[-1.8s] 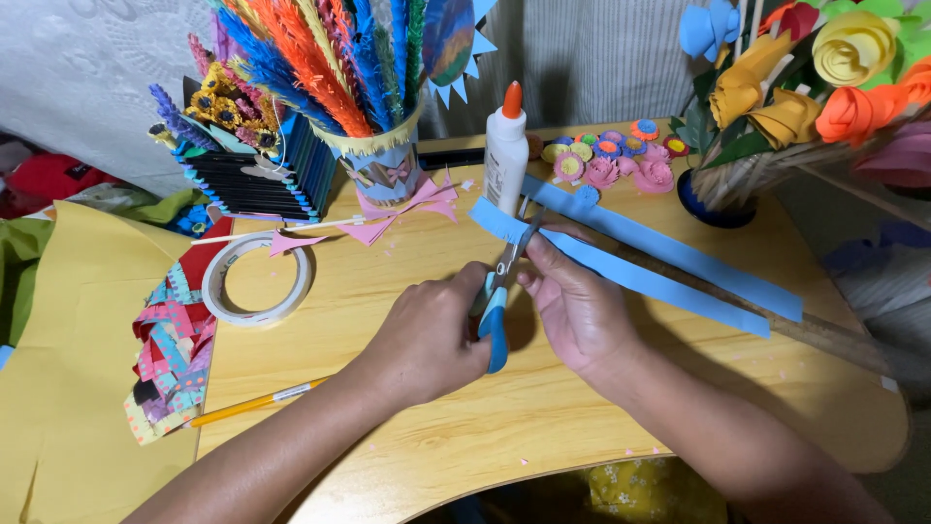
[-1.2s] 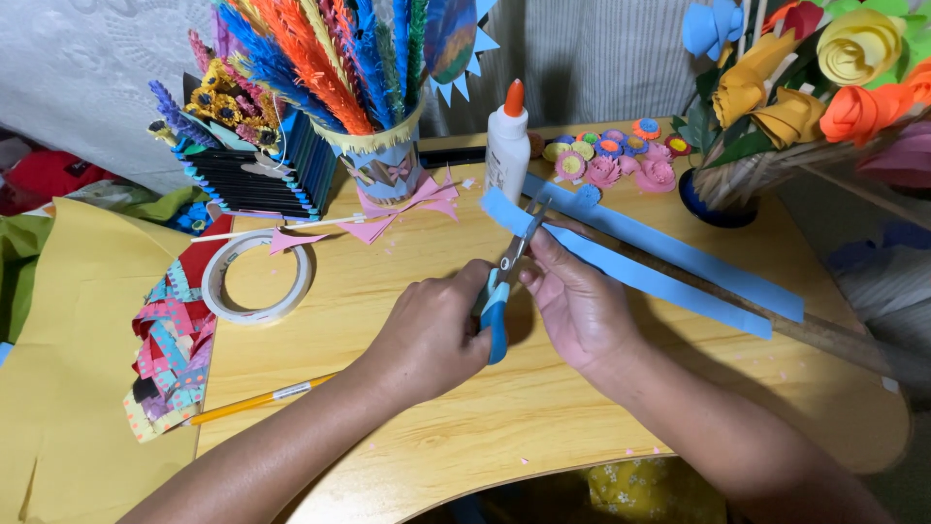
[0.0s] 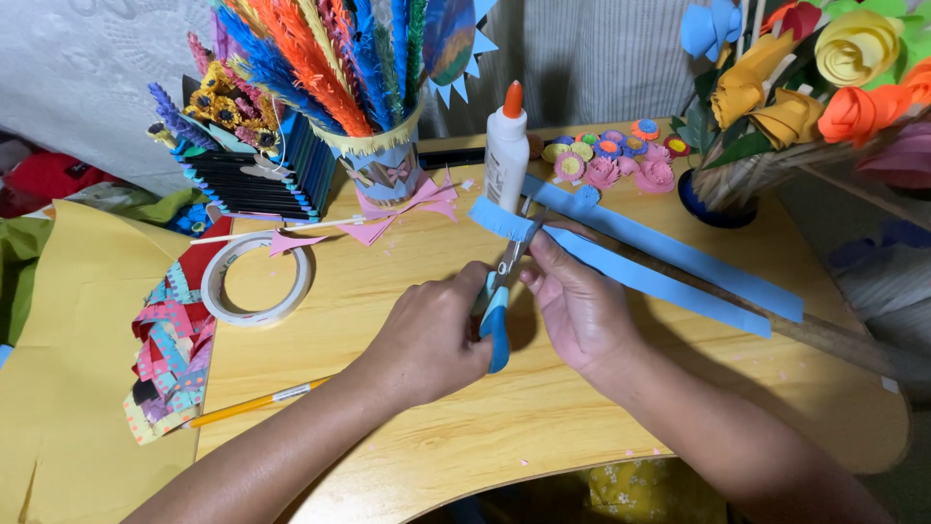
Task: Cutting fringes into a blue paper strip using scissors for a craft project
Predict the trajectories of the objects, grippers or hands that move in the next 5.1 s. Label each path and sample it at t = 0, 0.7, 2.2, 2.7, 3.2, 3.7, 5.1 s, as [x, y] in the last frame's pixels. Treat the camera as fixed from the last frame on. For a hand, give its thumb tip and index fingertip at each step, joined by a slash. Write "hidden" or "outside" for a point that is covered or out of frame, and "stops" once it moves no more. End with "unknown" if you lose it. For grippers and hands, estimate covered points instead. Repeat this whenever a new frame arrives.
left hand: [488, 331]/[490, 306] [495, 326]/[496, 301] [491, 324]/[496, 290] [496, 325]/[500, 287] [505, 325]/[506, 294] stops

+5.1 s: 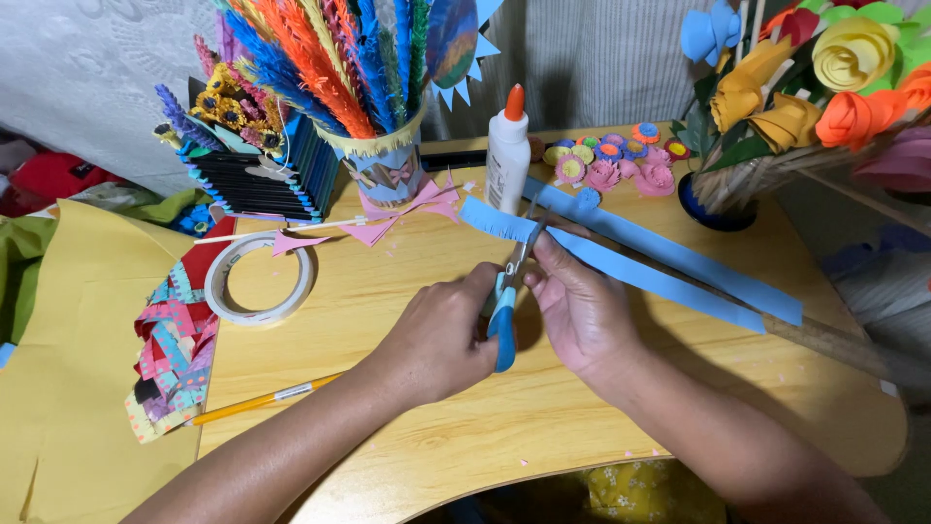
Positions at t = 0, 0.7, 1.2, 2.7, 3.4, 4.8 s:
right hand: [534, 229]/[545, 222] [534, 233]/[544, 225] [537, 225]/[553, 217] [540, 234]/[551, 225] [551, 236]/[563, 227] [531, 236]/[538, 222]

